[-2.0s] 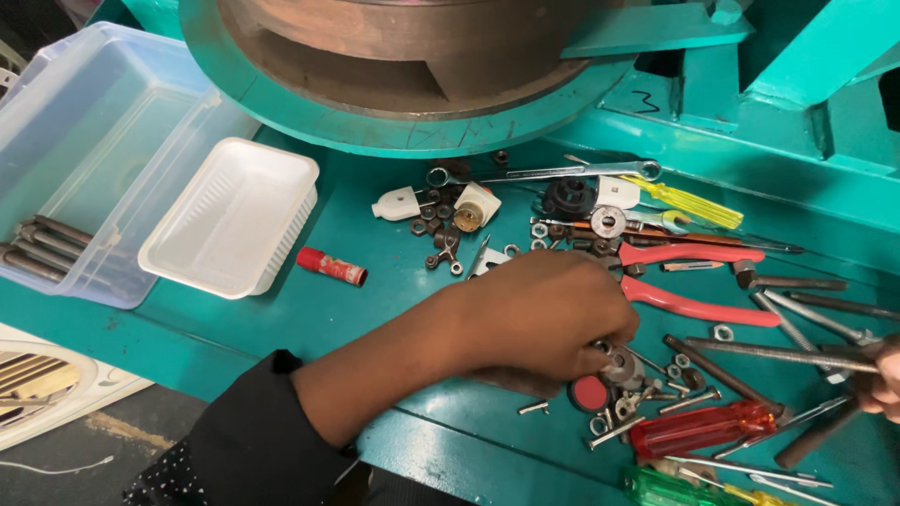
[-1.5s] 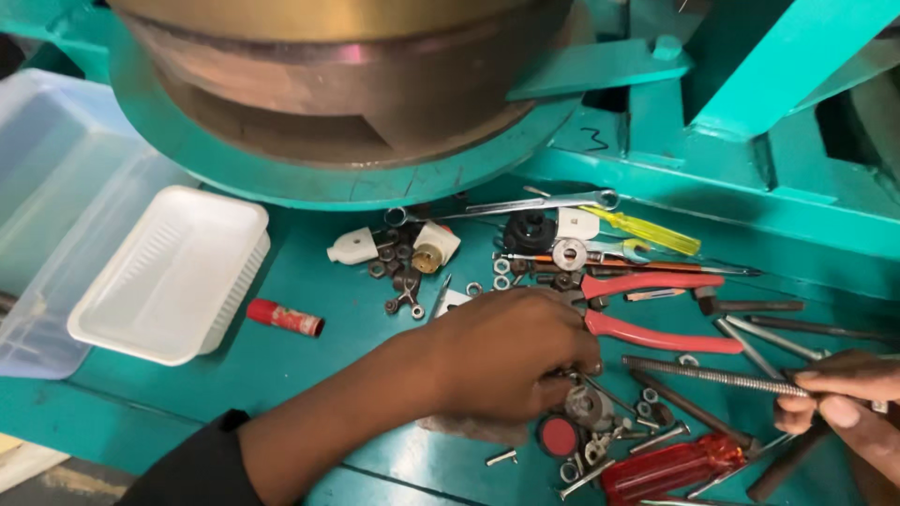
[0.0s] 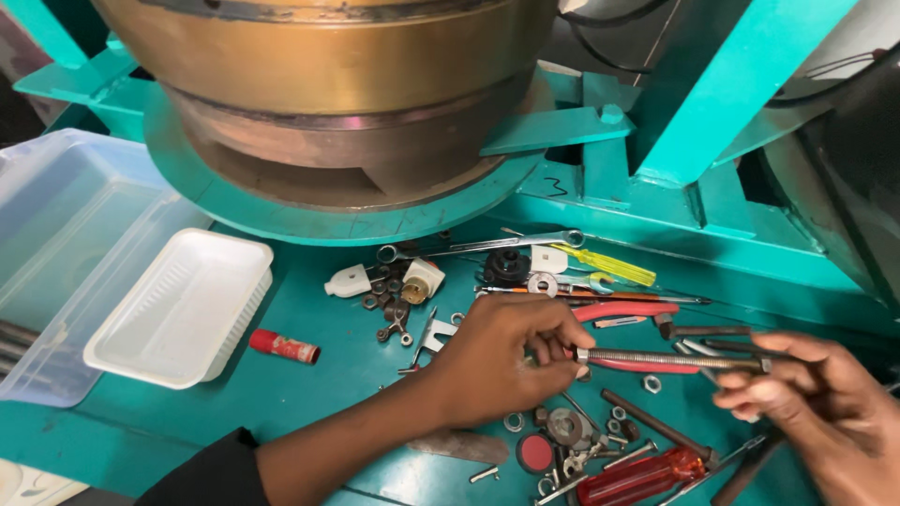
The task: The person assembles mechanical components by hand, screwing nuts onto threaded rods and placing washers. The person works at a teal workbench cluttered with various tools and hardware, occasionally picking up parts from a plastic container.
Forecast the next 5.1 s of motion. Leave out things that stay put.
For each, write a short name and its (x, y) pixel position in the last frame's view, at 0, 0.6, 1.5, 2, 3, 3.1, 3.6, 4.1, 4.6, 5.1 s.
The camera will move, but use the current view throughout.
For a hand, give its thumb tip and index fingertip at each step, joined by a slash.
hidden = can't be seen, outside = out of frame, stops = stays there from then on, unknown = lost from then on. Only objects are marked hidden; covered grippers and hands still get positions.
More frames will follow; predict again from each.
long threaded hex bolt: (672, 361) (666, 364) (659, 371) (668, 414) (574, 354) (575, 358) (566, 353) (557, 347) (562, 344) (566, 346)
silver hex nut: (582, 356) (570, 347) (569, 355) (763, 414) (658, 376) (651, 392) (639, 376) (627, 371) (628, 369) (628, 360)
left hand: (577, 375)/(581, 350) (560, 361)/(570, 341) (556, 366)/(571, 352) (593, 429)/(626, 393) (601, 370)/(610, 361) (597, 362)/(611, 362) (585, 347)/(603, 346) (582, 342)/(597, 343) (585, 340)/(600, 341) (593, 343)/(604, 345)
right hand: (775, 387)/(770, 354) (756, 398)/(740, 379) (753, 393)/(742, 370) (770, 372)/(734, 379) (626, 393)/(636, 355) (622, 408)/(635, 352) (621, 409)/(619, 334) (668, 343)/(630, 328) (621, 389)/(622, 370) (623, 382)/(628, 367)

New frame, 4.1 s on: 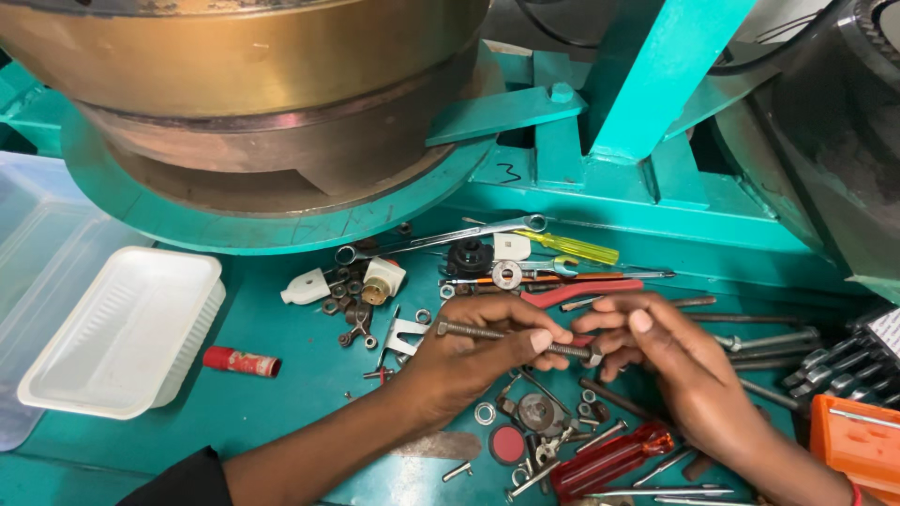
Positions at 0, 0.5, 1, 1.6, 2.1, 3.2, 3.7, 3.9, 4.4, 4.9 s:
long threaded hex bolt: (517, 342) (522, 338) (527, 339) (531, 342) (536, 344) (551, 343) (557, 326) (549, 332) (565, 339) (562, 339)
silver hex nut: (593, 357) (595, 355) (594, 346) (602, 355) (598, 363) (600, 355) (623, 333) (613, 346) (628, 344) (614, 349)
left hand: (541, 334)/(558, 334) (543, 332)/(560, 331) (552, 334)/(565, 335) (552, 338)/(567, 336) (553, 338)/(559, 336) (532, 328)/(549, 317) (526, 312)/(541, 317) (530, 322)/(542, 320) (540, 352)/(527, 334) (535, 353)/(521, 338)
right hand: (630, 326)/(594, 314) (589, 375)/(590, 356) (589, 369)/(594, 353) (600, 376)/(607, 367) (608, 368)/(616, 374) (617, 338)/(618, 337) (618, 349)/(615, 336) (609, 368)/(618, 354) (639, 342)/(638, 355) (616, 378)/(631, 354)

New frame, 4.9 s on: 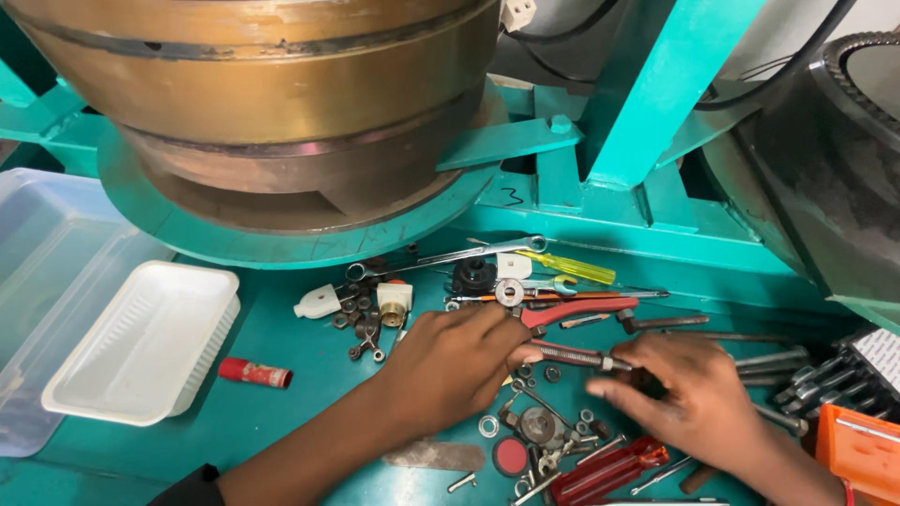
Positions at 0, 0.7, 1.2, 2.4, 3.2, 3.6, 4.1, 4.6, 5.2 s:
long threaded hex bolt: (557, 351) (560, 361) (558, 362) (564, 371) (563, 371) (569, 375) (568, 374) (574, 379) (574, 380)
silver hex nut: (606, 363) (597, 372) (594, 371) (595, 381) (595, 380) (593, 382) (585, 379) stops
left hand: (532, 362)/(518, 349) (527, 361)/(511, 353) (528, 362)/(514, 353) (534, 376)/(520, 362) (535, 378)/(520, 365) (531, 383)/(518, 370) (539, 378)/(523, 367) (538, 381)/(531, 366) (537, 387)/(531, 371)
right hand: (607, 390)/(622, 368) (608, 382)/(618, 382) (598, 395)/(613, 380) (600, 386)/(604, 388) (607, 393)/(628, 403) (617, 375)/(612, 401) (598, 396)/(604, 389) (598, 388)/(606, 400) (587, 415)/(616, 397)

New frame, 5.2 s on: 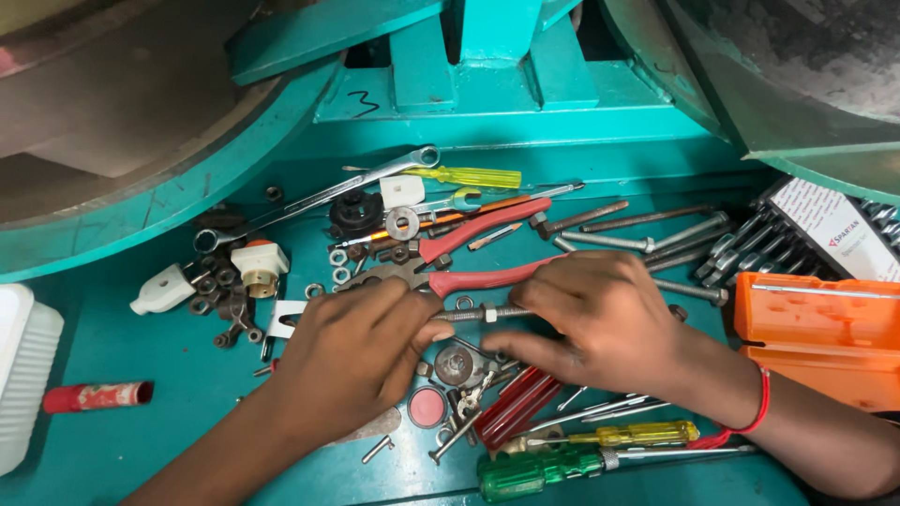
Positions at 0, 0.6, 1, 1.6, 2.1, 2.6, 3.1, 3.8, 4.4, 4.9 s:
long threaded hex bolt: (481, 313) (479, 315) (484, 313) (486, 302) (500, 303) (505, 302) (506, 304) (503, 312) (501, 313) (493, 305)
silver hex nut: (489, 313) (485, 314) (493, 312) (497, 296) (507, 298) (510, 298) (507, 302) (505, 310) (502, 311) (494, 309)
right hand: (501, 349)/(532, 317) (506, 327)/(527, 313) (500, 345)/(523, 321) (504, 324)/(514, 303) (518, 303)/(535, 305) (512, 329)/(535, 309) (510, 319)/(538, 305) (506, 342)/(542, 321) (515, 342)/(535, 326) (509, 332)/(511, 305)

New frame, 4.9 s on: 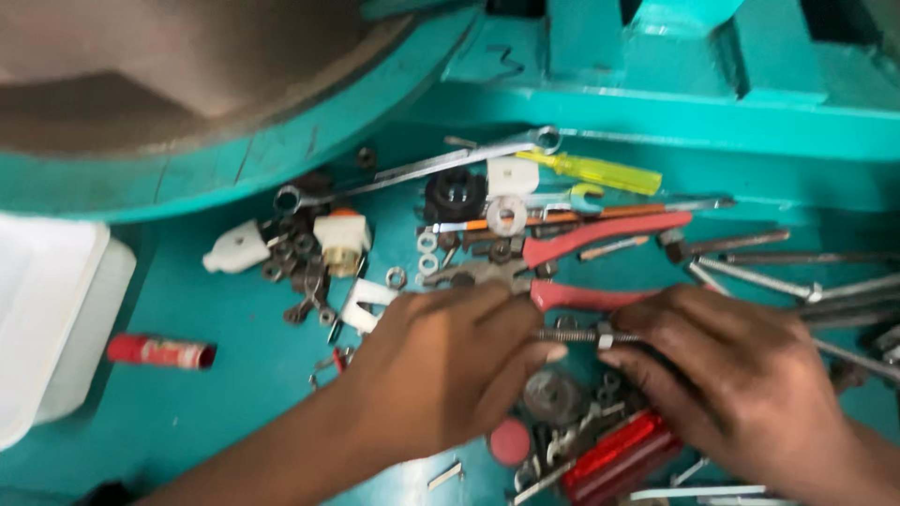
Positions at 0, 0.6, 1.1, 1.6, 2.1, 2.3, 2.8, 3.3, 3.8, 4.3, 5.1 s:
long threaded hex bolt: (613, 336) (623, 347) (624, 355) (623, 354) (634, 339) (629, 332) (634, 328) (636, 329) (639, 330) (640, 355) (655, 326)
silver hex nut: (605, 336) (605, 352) (604, 357) (601, 356) (615, 341) (610, 330) (610, 325) (611, 323) (608, 325) (602, 350) (620, 326)
left hand: (550, 358)/(524, 343) (556, 365)/(536, 349) (555, 377)/(533, 359) (553, 379)/(527, 357) (556, 382)/(530, 341) (534, 357)/(542, 316) (508, 357)/(542, 310) (529, 353)/(536, 311) (538, 341)/(526, 314) (552, 322)/(533, 322) (565, 362)/(546, 331)
right hand: (619, 367)/(629, 337) (607, 396)/(633, 343) (611, 381)/(642, 358) (617, 392)/(649, 361) (640, 333)/(654, 333) (631, 349)/(653, 335) (620, 362)/(656, 334) (625, 344)/(653, 329) (614, 347)/(664, 331) (608, 375)/(659, 341) (630, 343)/(648, 326)

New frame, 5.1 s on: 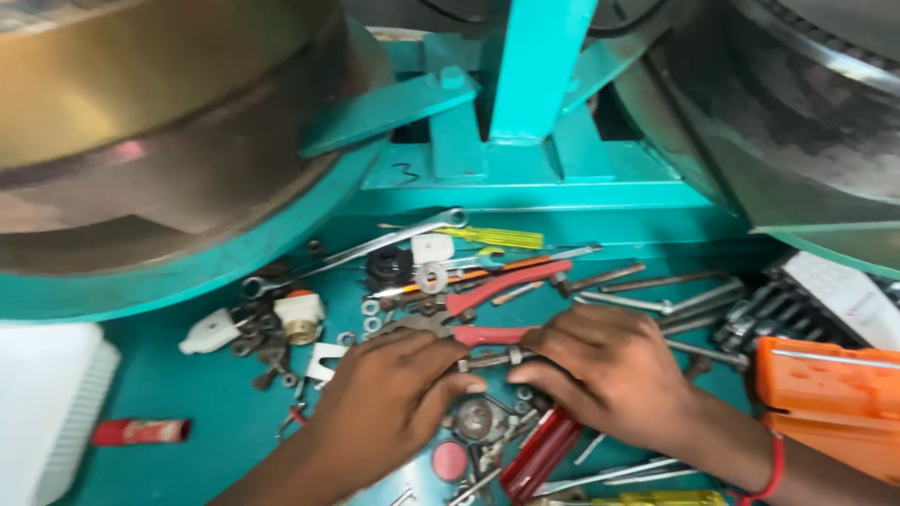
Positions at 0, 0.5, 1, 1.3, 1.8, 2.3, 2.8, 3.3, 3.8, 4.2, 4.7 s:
long threaded hex bolt: (537, 353) (531, 360) (530, 359) (527, 364) (529, 362) (530, 363) (531, 367) stops
silver hex nut: (515, 357) (511, 366) (507, 365) (507, 369) (504, 369) (504, 370) (504, 375) (497, 376) stops
left hand: (476, 391)/(461, 370) (471, 405)/(456, 384) (470, 406)/(452, 386) (472, 412)/(447, 390) (469, 407)/(444, 386) (472, 412)/(446, 385) (464, 412)/(446, 386) stops
right hand: (524, 369)/(534, 354) (529, 369)/(542, 357) (515, 391)/(535, 359) (523, 370)/(540, 358) (516, 390)/(531, 361) (515, 396)/(528, 365) (517, 397)/(528, 371) stops

